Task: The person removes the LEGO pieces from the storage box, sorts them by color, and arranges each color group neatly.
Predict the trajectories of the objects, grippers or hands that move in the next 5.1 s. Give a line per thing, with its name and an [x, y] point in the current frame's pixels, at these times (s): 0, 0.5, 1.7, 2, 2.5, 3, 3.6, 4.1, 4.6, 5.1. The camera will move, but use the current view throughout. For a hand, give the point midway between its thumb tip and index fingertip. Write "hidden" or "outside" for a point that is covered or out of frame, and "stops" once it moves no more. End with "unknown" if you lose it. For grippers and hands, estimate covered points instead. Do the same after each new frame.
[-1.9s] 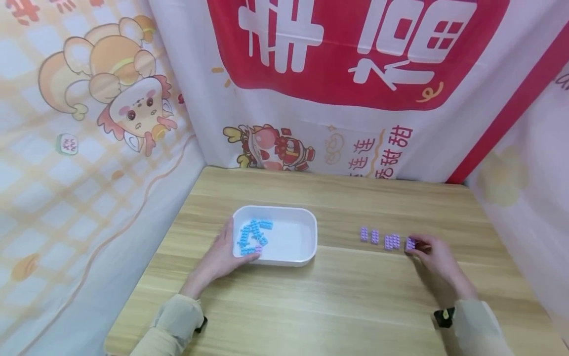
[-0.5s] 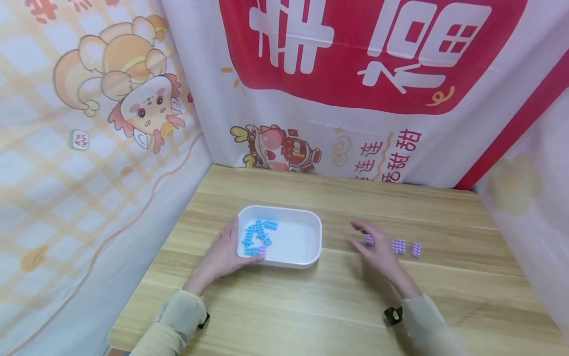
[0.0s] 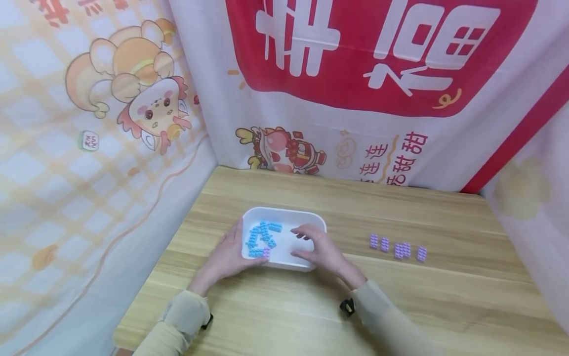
purple LEGO brick: [266, 253] [266, 253] [267, 253] [267, 252] [266, 248] [287, 242] [307, 249] [337, 250] [369, 250] [421, 255]
right hand: [289, 242] [274, 247] [263, 255] [261, 253] [262, 249] [282, 244] [303, 250] [331, 250] [365, 250] [416, 255]

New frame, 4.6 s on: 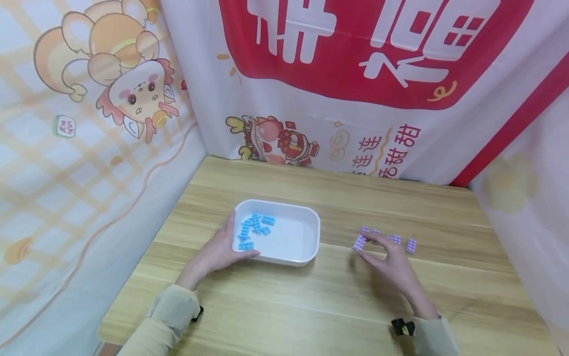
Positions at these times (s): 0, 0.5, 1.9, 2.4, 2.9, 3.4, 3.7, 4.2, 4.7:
purple LEGO brick: [360, 243] [410, 248] [419, 254] stops
small blue LEGO brick: [265, 231] [265, 231] [265, 231] [265, 231] [265, 231] [267, 230] [270, 230] [271, 232] [287, 230]
right hand: [356, 243] [406, 248] [409, 246] [333, 220] [274, 228] [261, 233] [265, 233] [264, 234] [281, 231]

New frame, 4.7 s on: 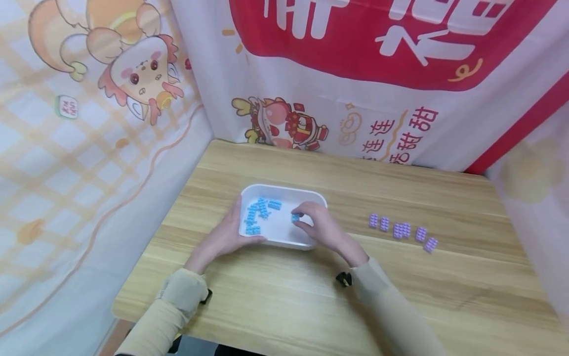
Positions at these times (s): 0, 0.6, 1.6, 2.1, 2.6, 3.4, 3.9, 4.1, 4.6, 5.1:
small blue LEGO brick: [295, 218] [337, 226] [373, 245] stops
right hand: [288, 219] [330, 225] [364, 246] [356, 233] [312, 227] [272, 230] [259, 231] [258, 234] stops

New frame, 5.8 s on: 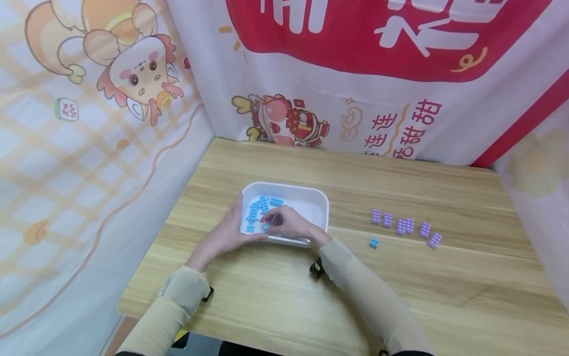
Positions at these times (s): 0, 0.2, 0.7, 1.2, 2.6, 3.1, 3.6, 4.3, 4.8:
small blue LEGO brick: [265, 226] [268, 223] [283, 224] [322, 233] [382, 249] stops
right hand: [260, 229] [263, 224] [280, 223] [319, 233] [378, 250] [352, 220] [283, 219] [259, 222] [250, 229]

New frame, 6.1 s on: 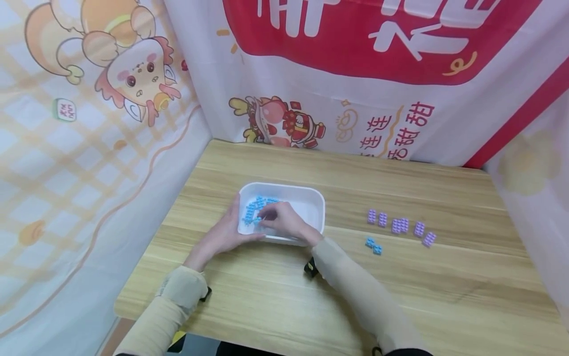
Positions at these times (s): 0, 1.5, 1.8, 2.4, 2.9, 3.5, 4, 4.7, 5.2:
small blue LEGO brick: [257, 222] [333, 246] [358, 249] [394, 258] [388, 257] stops
right hand: [254, 221] [332, 246] [357, 251] [391, 257] [384, 255] [356, 222] [301, 208] [249, 218] [242, 220]

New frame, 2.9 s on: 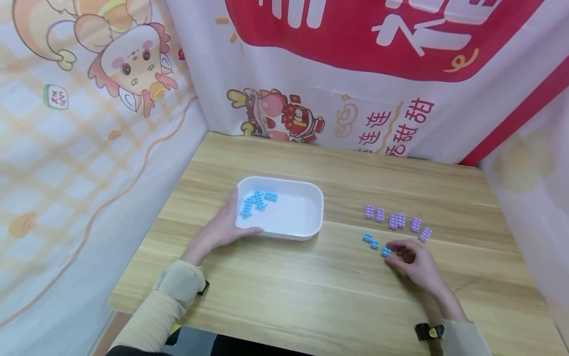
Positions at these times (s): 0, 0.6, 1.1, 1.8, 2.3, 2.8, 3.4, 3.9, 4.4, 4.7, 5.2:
bunch of blue LEGO bricks: [247, 208] [247, 208] [247, 208] [247, 208] [245, 210] [249, 213] [248, 210] [262, 205] [279, 206] [307, 211] [363, 230]
right hand: [382, 250] [354, 217] [300, 203] [247, 213] [240, 215] [242, 216] [242, 211] [255, 205] [273, 206] [300, 212] [356, 230]

